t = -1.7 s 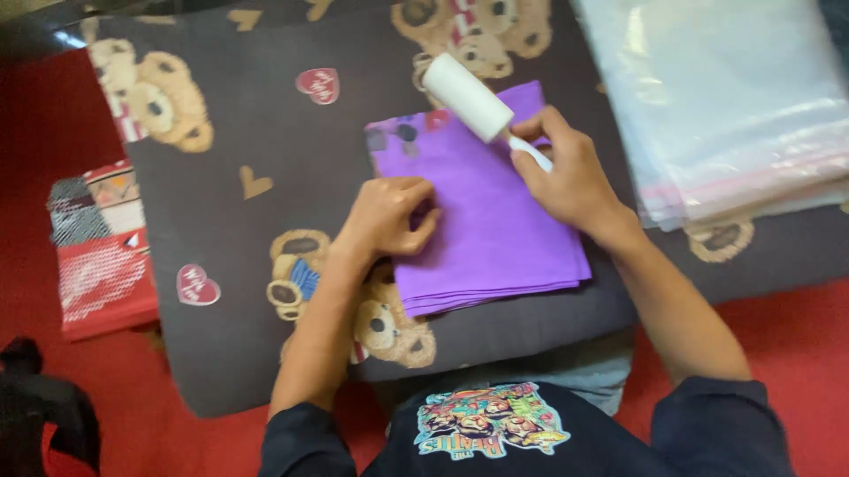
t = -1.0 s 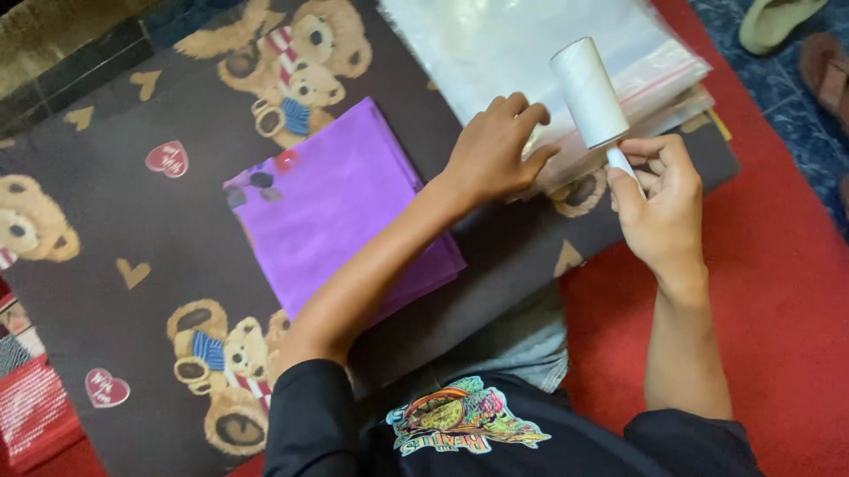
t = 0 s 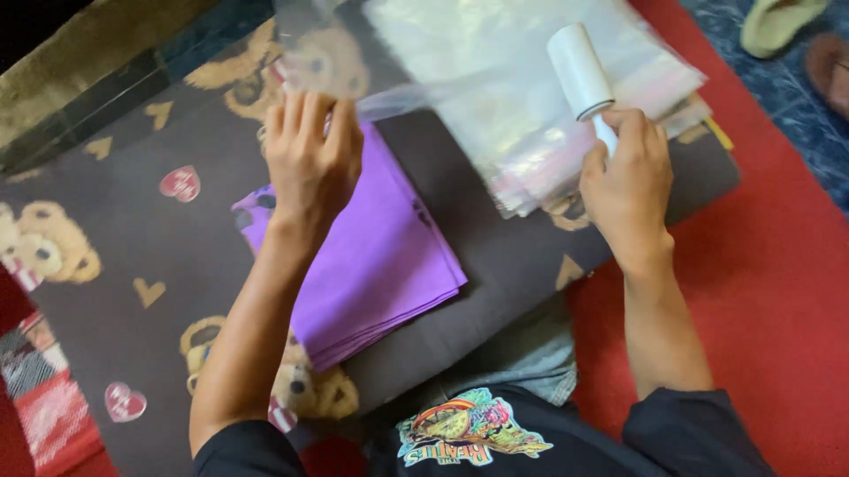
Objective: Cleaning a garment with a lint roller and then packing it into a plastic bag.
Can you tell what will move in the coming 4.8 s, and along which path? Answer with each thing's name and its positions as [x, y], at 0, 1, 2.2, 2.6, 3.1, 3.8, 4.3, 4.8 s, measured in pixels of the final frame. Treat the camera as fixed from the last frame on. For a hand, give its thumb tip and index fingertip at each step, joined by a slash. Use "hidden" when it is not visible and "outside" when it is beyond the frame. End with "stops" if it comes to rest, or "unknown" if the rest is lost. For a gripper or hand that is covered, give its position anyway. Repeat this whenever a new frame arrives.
white lint roller: [589, 93] [537, 108] stops
folded purple garment: [361, 245] [361, 245] [351, 263] [360, 264] [362, 256] [369, 248] [356, 249] [371, 246]
clear plastic zip bag: [378, 53] [272, 118] [243, 116] [272, 116] [270, 112] [262, 112] stops
left hand: [346, 111]/[345, 121] [272, 216]/[253, 201] [252, 203]/[231, 201] [266, 217]/[246, 207] [267, 215]/[252, 207] [261, 201]/[252, 209] [271, 207]/[260, 211] [263, 212]/[252, 212]
right hand: [599, 146]/[606, 123] [375, 138]/[357, 117] [382, 217]/[376, 203] [390, 196]/[391, 187] [360, 176]/[366, 156] [377, 159]/[367, 147] [363, 150]/[356, 140] [379, 141]/[377, 103]

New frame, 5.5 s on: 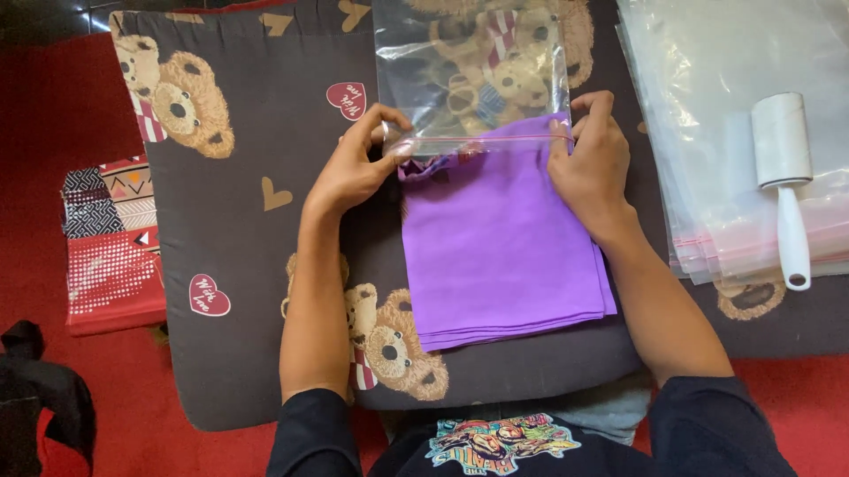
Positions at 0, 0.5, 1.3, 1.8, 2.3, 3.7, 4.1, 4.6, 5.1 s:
folded purple garment: [504, 235] [504, 232] [503, 227] [501, 222] [500, 208] [492, 185] [487, 175] [484, 162] [482, 145]
left hand: [410, 153]/[409, 128] [396, 159]/[407, 135] [408, 148]/[396, 129] [407, 141]/[391, 129] [402, 143]/[390, 126] [403, 159]/[388, 136] stops
right hand: [557, 126]/[577, 107] [557, 129]/[575, 106] [554, 135]/[570, 109] [562, 125]/[578, 115] [566, 128]/[581, 114] [562, 144]/[579, 125] stops

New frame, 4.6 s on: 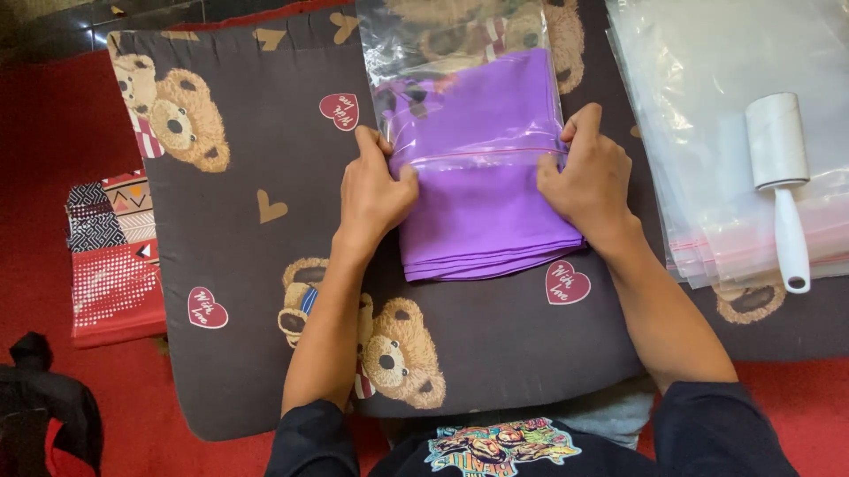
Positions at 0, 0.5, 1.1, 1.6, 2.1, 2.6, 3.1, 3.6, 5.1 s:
folded purple garment: [478, 168] [475, 151] [466, 121] [466, 102] [465, 93] [461, 85] [457, 77] [457, 78] [473, 143]
clear plastic zip bag: [462, 69] [462, 72] [462, 72] [463, 77] [462, 80] [461, 89] [457, 87] [457, 87] [475, 167]
left hand: [403, 172]/[384, 149] [400, 177]/[384, 148] [396, 170]/[384, 148] [397, 168]/[382, 147] [398, 175]/[379, 151] [399, 172]/[391, 156] [396, 172]/[382, 140] [398, 159]/[385, 136] [439, 171]/[437, 171]
right hand: [551, 155]/[570, 134] [552, 154]/[569, 135] [555, 146]/[571, 132] [553, 144]/[573, 135] [549, 149]/[568, 135] [551, 149]/[561, 138] [550, 147]/[560, 136] [551, 142]/[562, 136] [573, 261]/[576, 264]

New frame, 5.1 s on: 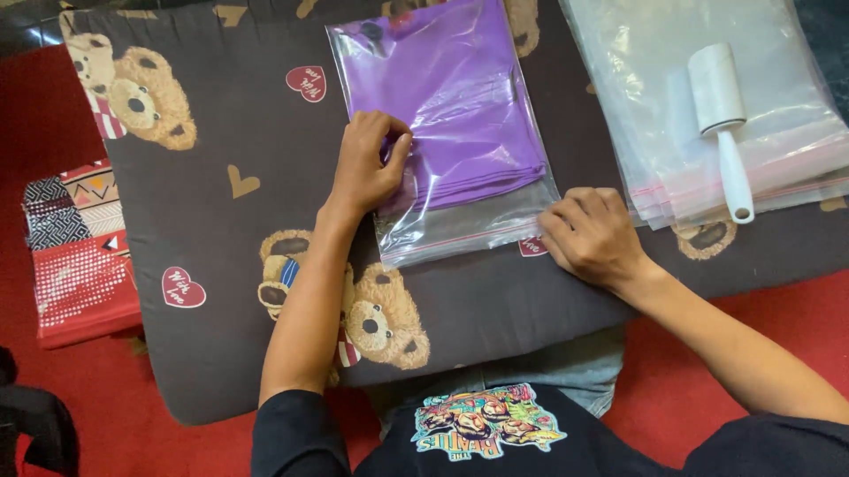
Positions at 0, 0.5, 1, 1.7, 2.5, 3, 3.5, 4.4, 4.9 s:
right hand: [541, 212]/[545, 215] [548, 209]/[551, 210] [557, 204]/[561, 207] [556, 205]/[566, 208] [534, 214]/[539, 212] [516, 220]/[520, 218] [500, 222]/[504, 224] [471, 232]/[476, 232] [463, 240]/[459, 231]

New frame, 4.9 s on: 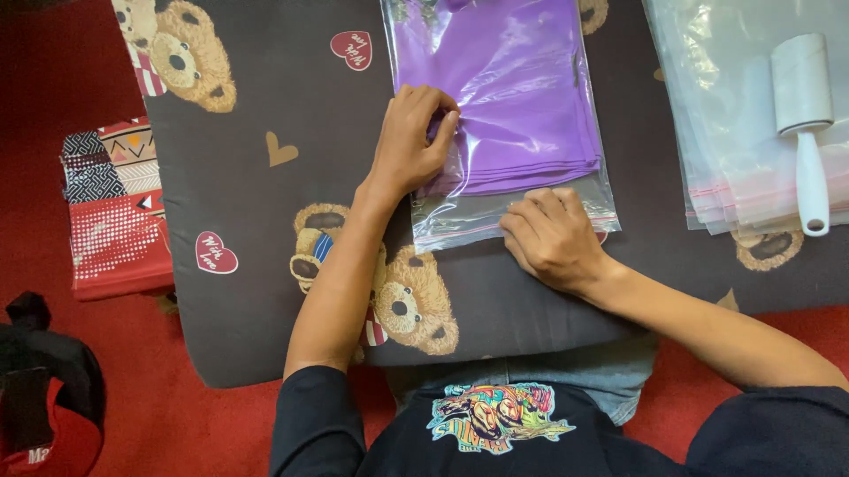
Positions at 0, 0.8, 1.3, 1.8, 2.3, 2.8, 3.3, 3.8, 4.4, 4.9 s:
folded purple garment: [495, 83] [492, 89] [492, 92] [491, 91] [491, 89] [535, 182] [548, 185] [577, 169] [535, 214] [532, 204]
clear plastic zip bag: [499, 111] [497, 115] [497, 116] [496, 115] [495, 115] [513, 196] [522, 196] [552, 180] [512, 228] [516, 212]
left hand: [454, 118]/[454, 114] [453, 120]/[453, 118] [453, 121]/[452, 116] [455, 122]/[453, 117] [458, 158]/[469, 154] [480, 198]/[488, 180] [500, 194]/[520, 148] [562, 275]/[604, 251] [543, 189]/[576, 165] [540, 172]/[555, 114]
right hand: [507, 226]/[504, 216] [478, 233]/[478, 225] [462, 236]/[462, 226] [447, 233]/[447, 224] [515, 187]/[535, 149] [591, 224]/[608, 197] [643, 161]/[634, 131] [650, 179]/[630, 106] [530, 221]/[543, 176] [507, 257]/[556, 178]

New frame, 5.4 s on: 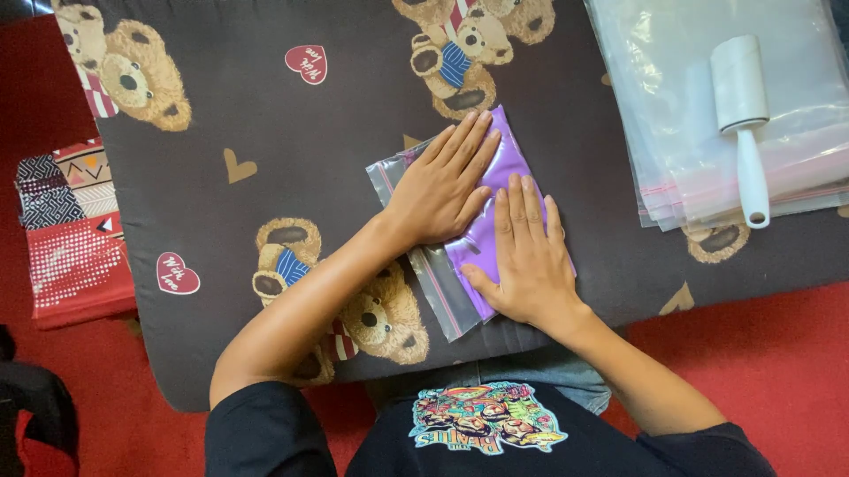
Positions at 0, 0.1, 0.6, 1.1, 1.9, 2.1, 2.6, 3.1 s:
left hand: [488, 188]/[500, 129] [488, 189]/[500, 131] [487, 191]/[498, 133] [487, 195]/[497, 137] [484, 173]/[510, 130] [482, 174]/[510, 131] [430, 160]/[438, 131] [382, 174]/[374, 177]
right hand: [464, 266]/[501, 192] [464, 267]/[501, 193] [464, 272]/[500, 203] [480, 296]/[517, 233] [455, 260]/[493, 185] [455, 259]/[491, 186] [452, 268]/[491, 192] [453, 271]/[490, 196]

